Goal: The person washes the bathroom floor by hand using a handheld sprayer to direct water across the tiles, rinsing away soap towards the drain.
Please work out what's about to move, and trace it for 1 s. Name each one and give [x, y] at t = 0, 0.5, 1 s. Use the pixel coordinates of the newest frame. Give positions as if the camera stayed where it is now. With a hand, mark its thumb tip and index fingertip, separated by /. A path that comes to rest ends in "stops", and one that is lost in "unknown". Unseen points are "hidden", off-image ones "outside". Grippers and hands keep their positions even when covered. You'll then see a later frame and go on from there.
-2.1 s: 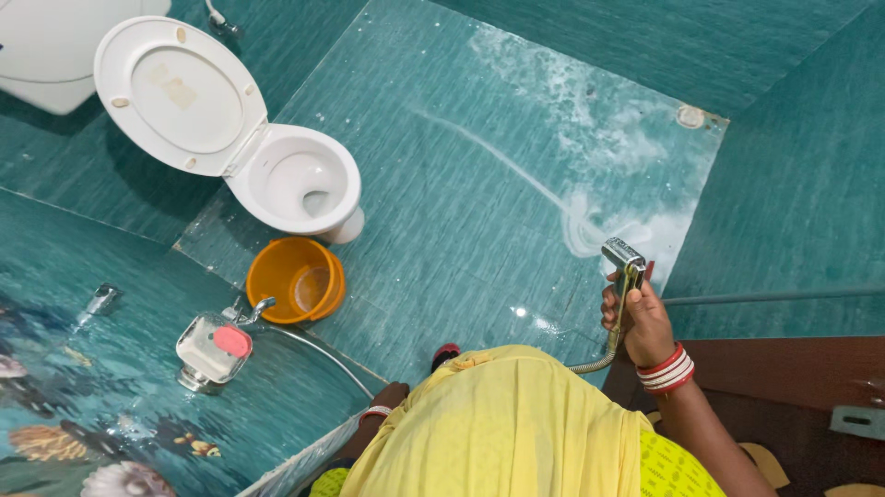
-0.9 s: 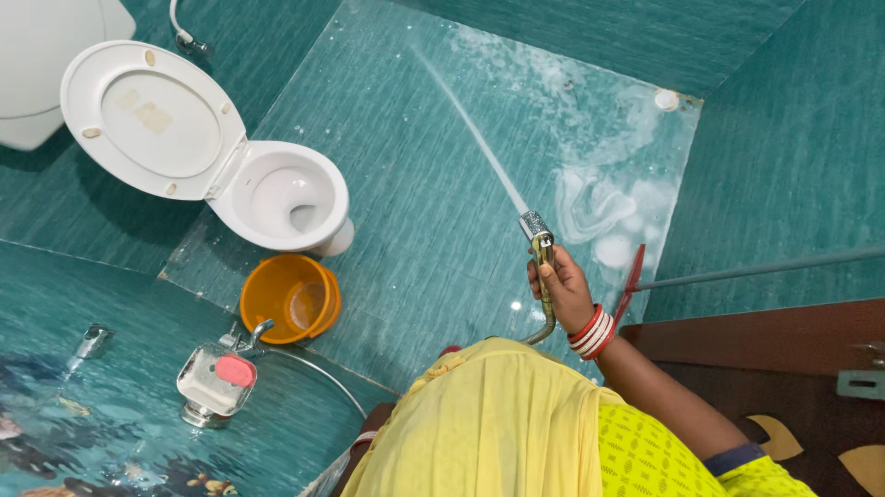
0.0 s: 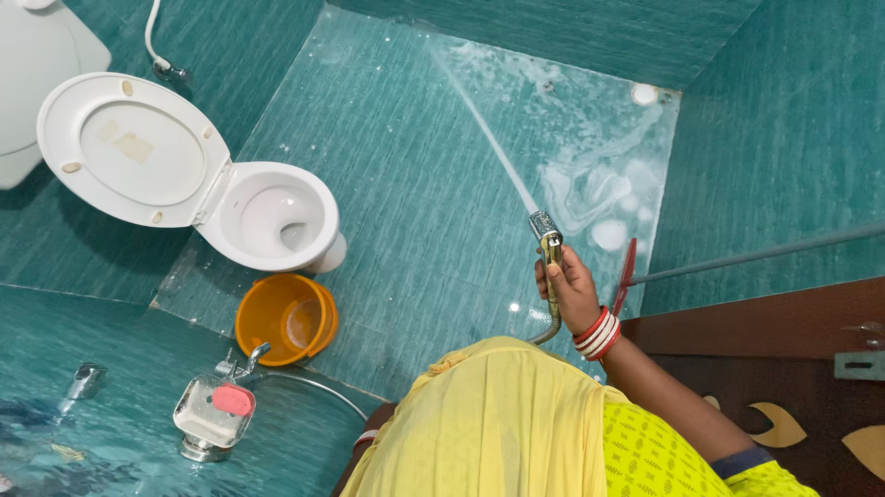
chrome handheld sprayer with hose: [550, 242] [565, 247] [589, 251]
right hand: [549, 264]/[538, 254] [562, 270]/[553, 259] [583, 273]/[575, 264]

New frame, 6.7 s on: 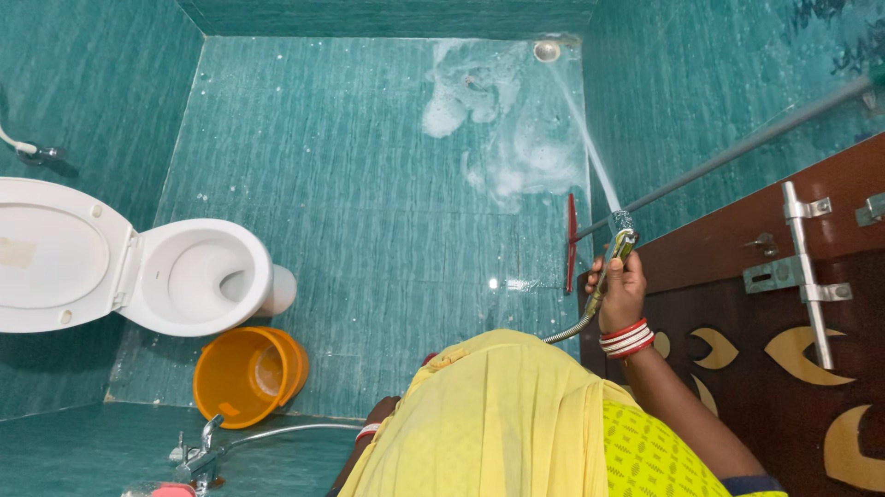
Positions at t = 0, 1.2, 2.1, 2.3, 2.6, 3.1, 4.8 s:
chrome handheld sprayer with hose: [624, 240] [629, 244] [631, 248] [634, 247] [637, 247] [628, 247] [633, 258]
right hand: [614, 257]/[606, 249] [622, 261]/[612, 252] [624, 265]/[614, 254] [625, 264]/[616, 254] [629, 264]/[620, 254] [622, 266]/[612, 255] [631, 271]/[618, 268]

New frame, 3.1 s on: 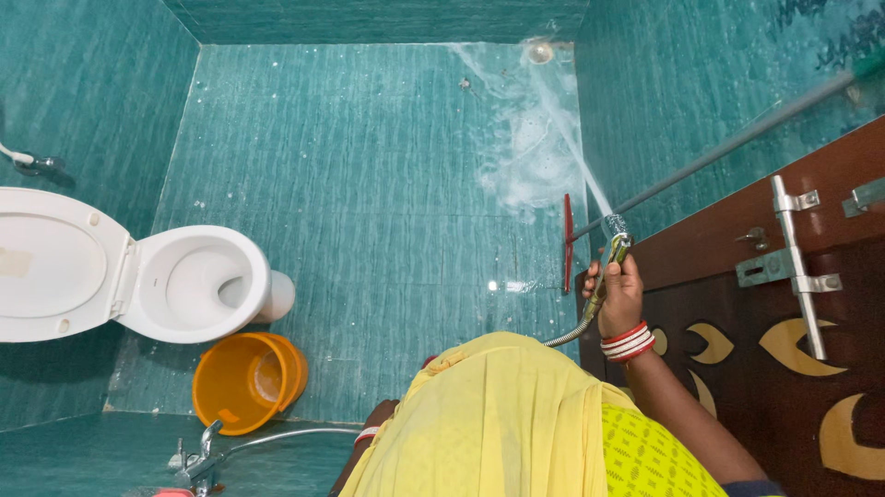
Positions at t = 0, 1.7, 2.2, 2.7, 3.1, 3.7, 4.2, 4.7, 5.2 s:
chrome handheld sprayer with hose: [618, 243] [624, 253] [638, 245] stops
right hand: [613, 261]/[603, 252] [622, 267]/[610, 265] [631, 262]/[617, 254] stops

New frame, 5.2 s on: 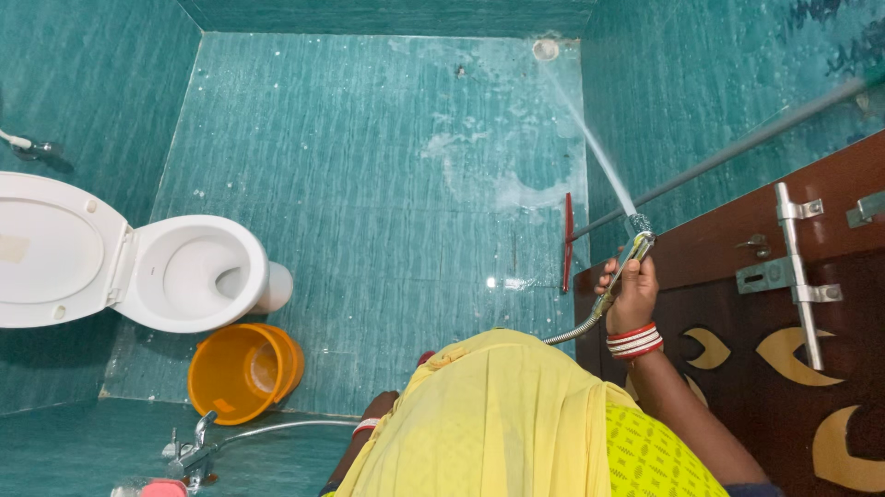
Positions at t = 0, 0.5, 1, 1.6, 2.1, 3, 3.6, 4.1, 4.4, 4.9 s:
chrome handheld sprayer with hose: [642, 242] [603, 248] [570, 247] [533, 245] [524, 215] [476, 216] [465, 222] [498, 221] [508, 219] [481, 232]
left hand: [410, 401]/[403, 400] [409, 406]/[404, 406] [413, 419]/[410, 419] [419, 425]/[415, 423] [421, 430]/[418, 428] [417, 433]/[411, 429] [418, 430]/[410, 428] [412, 429]/[404, 429] [409, 429]/[401, 428] [404, 429]/[400, 428]
right hand: [633, 258]/[621, 251] [614, 265]/[589, 258] [585, 262]/[557, 260] [547, 254]/[524, 257] [536, 233]/[514, 225] [490, 238]/[475, 238] [477, 244]/[462, 235] [500, 240]/[488, 226] [506, 235]/[497, 223] [488, 243]/[472, 237]

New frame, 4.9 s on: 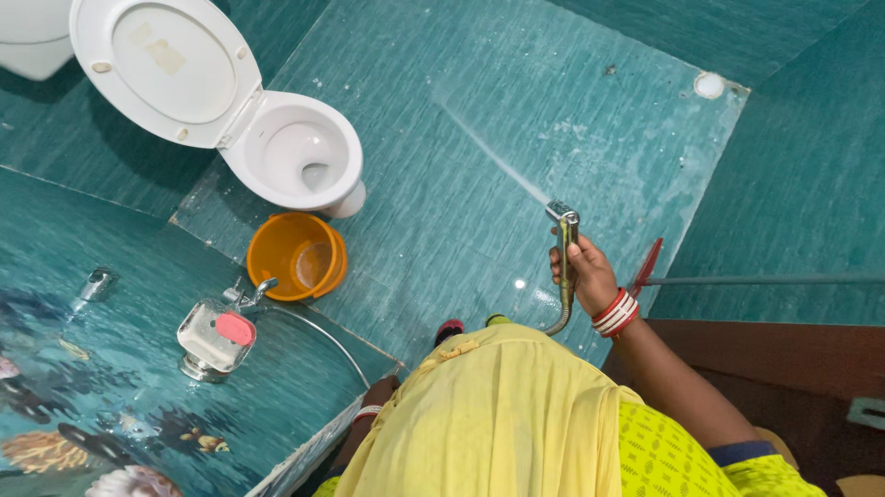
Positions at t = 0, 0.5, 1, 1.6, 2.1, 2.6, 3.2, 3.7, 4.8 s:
chrome handheld sprayer with hose: [567, 231] [590, 252] [578, 243] [584, 232] [594, 231] [583, 259] [616, 318] [620, 339] [644, 317]
left hand: [408, 385]/[403, 383] [407, 379]/[403, 377] [407, 378]/[400, 375] [403, 375]/[396, 375] [404, 371]/[398, 369] [401, 373]/[395, 373] [411, 373]/[405, 370] [413, 370]/[407, 368] [415, 365]/[412, 361]
right hand: [572, 244]/[555, 232] [587, 265]/[580, 256] [574, 260]/[570, 246] [576, 249]/[578, 231] [585, 248]/[588, 232] [583, 273]/[573, 260] [613, 325]/[609, 313] [616, 344]/[611, 335] [637, 324]/[636, 313]

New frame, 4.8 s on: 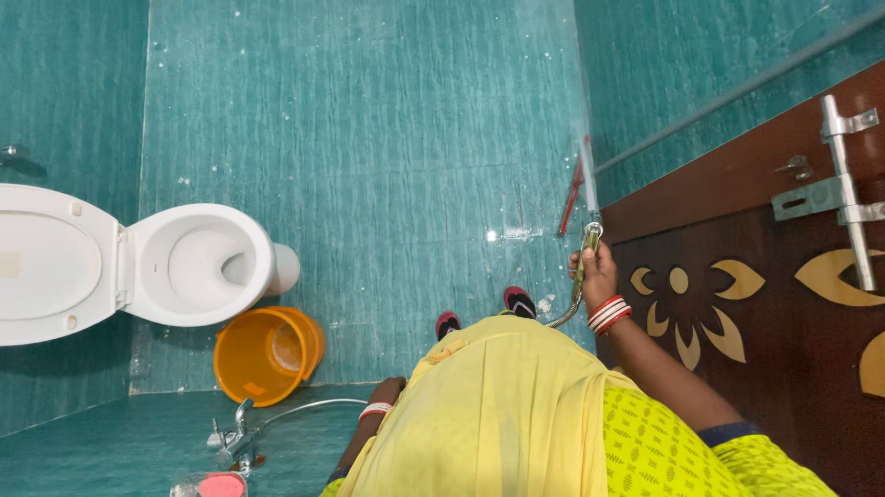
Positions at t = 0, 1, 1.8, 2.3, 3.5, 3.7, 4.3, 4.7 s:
chrome handheld sprayer with hose: [590, 240] [622, 211] [606, 199] [570, 203] [560, 193] [566, 194] [584, 189] [585, 189]
right hand: [587, 250]/[583, 239] [617, 226]/[609, 215] [601, 213]/[592, 202] [570, 218]/[557, 208] [559, 211]/[546, 199] [564, 211]/[551, 199] [578, 207]/[568, 200] [581, 205]/[572, 196]

